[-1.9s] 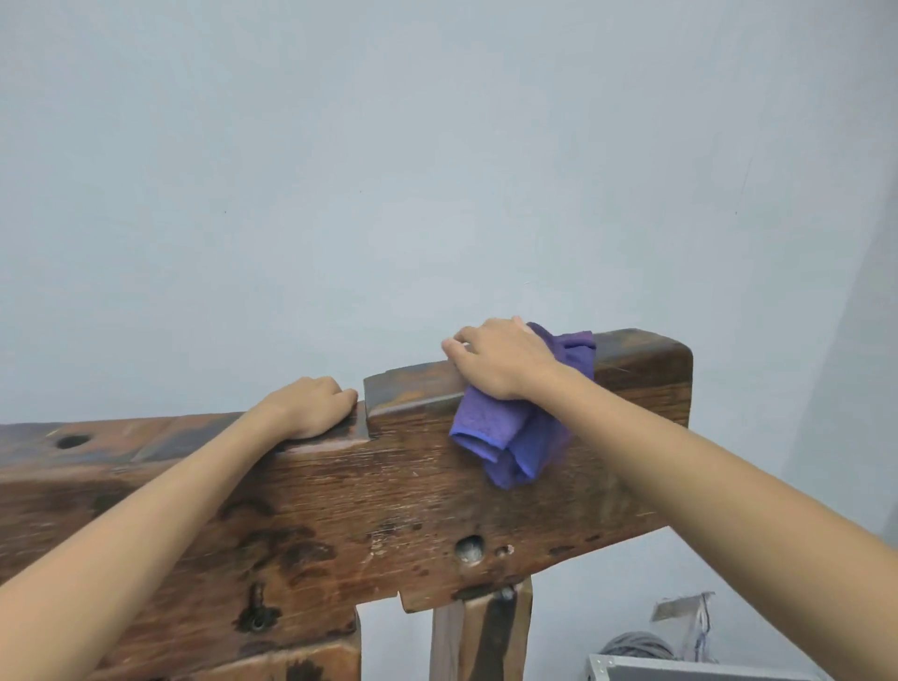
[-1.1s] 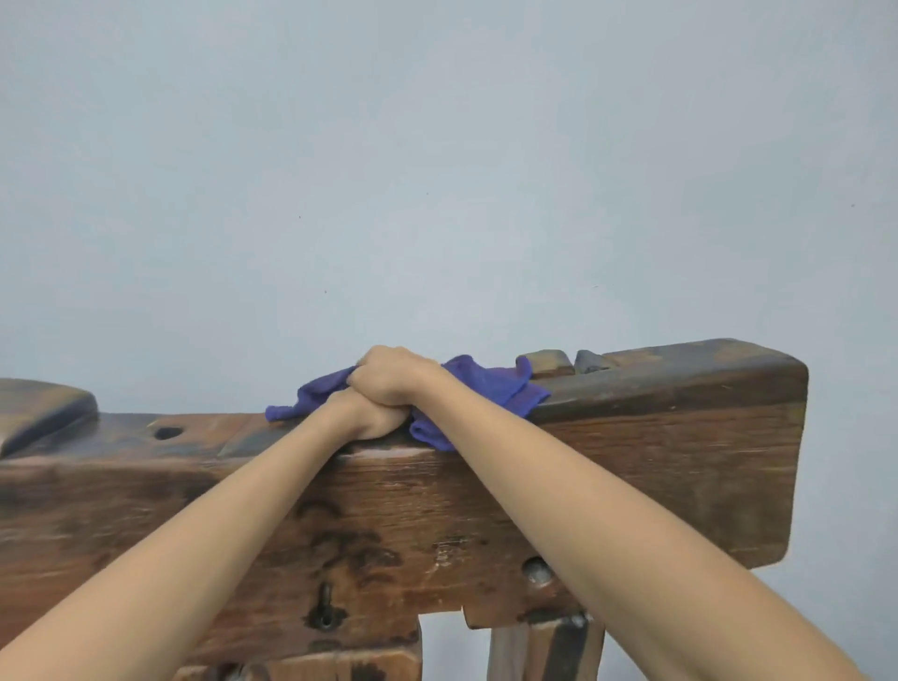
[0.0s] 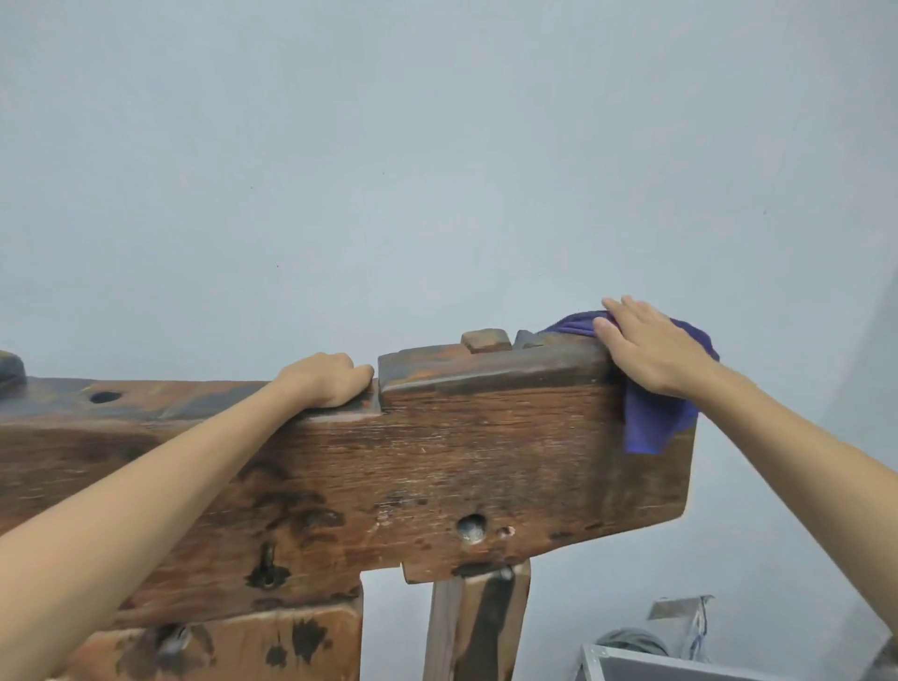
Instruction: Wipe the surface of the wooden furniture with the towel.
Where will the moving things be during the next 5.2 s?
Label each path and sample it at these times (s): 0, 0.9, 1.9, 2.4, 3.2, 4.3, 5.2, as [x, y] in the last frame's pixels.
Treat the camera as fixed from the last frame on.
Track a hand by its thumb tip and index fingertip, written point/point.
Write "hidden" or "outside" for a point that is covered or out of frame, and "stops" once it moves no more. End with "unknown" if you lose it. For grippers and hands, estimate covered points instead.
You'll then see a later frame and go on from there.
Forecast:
purple towel: [657, 393] [510, 370] [464, 364] [412, 392] [166, 420] [60, 469] outside
left hand: [362, 367]/[344, 390] [369, 365]/[351, 380] [350, 380]/[346, 378] [226, 393]/[252, 378] outside outside outside
right hand: [601, 323]/[599, 320] [463, 306]/[445, 312] [357, 363]/[371, 373] [246, 389]/[285, 386] outside/[4, 330] [36, 374]/outside outside

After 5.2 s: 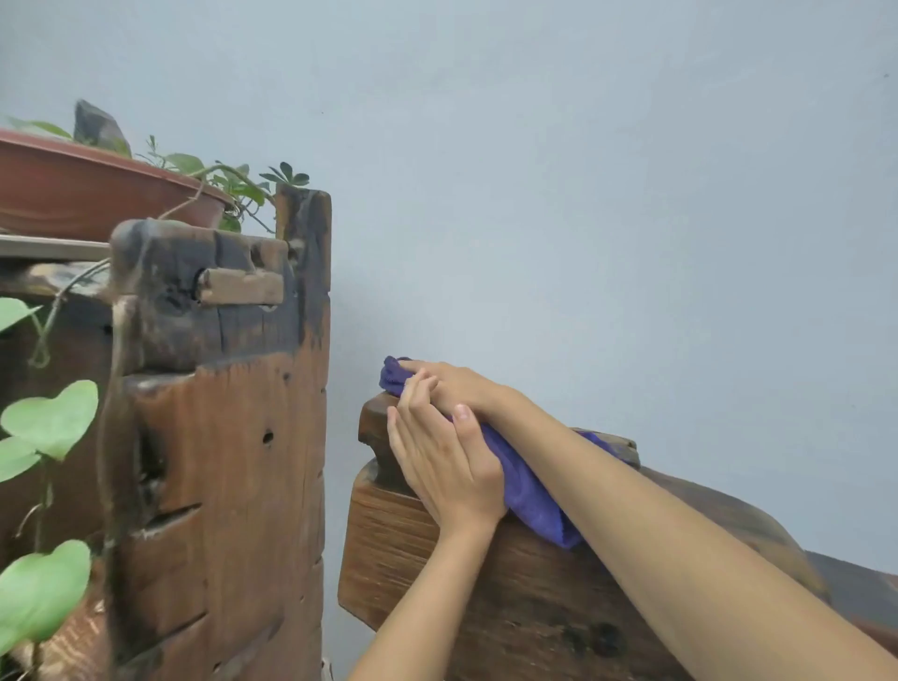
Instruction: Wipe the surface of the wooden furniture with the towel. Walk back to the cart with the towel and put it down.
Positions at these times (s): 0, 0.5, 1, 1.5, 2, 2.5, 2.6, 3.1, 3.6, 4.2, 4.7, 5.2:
purple towel: [516, 475] [634, 536] outside outside outside hidden hidden hidden hidden hidden hidden hidden
left hand: [455, 407]/[441, 378] [452, 413]/[425, 369] [507, 442]/[473, 441] outside outside outside outside unknown
right hand: [421, 390]/[406, 383] [550, 421]/[544, 404] outside outside outside unknown

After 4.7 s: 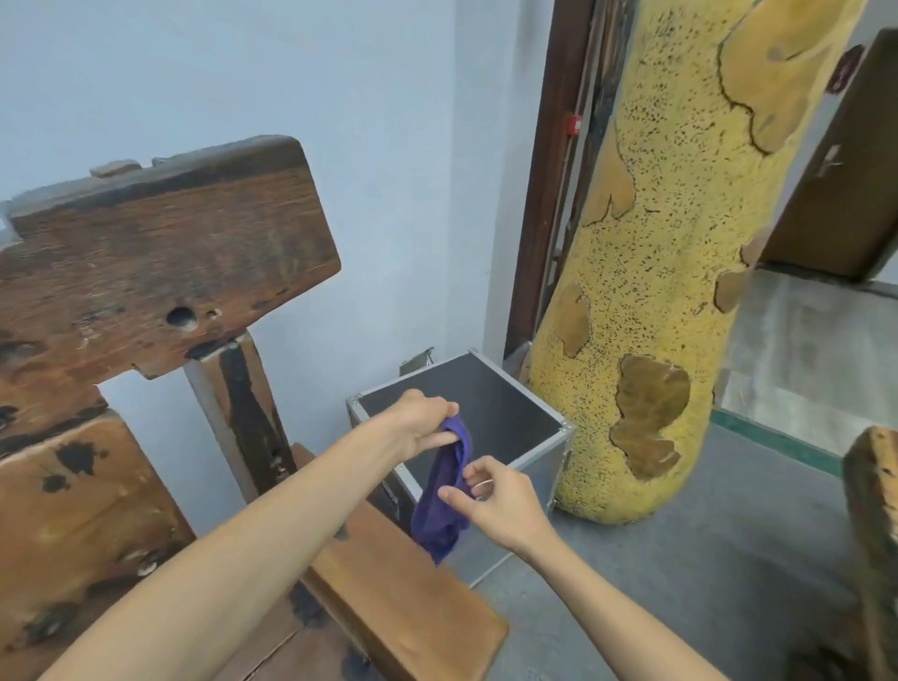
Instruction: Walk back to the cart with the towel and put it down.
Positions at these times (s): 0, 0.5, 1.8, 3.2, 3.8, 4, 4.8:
purple towel: [443, 489] [648, 459] [888, 376] outside outside outside outside
left hand: [455, 411]/[442, 408] [659, 421]/[636, 416] [841, 323]/[840, 329] outside outside outside outside
right hand: [441, 495]/[461, 486] [687, 428]/[684, 434] outside outside outside outside outside

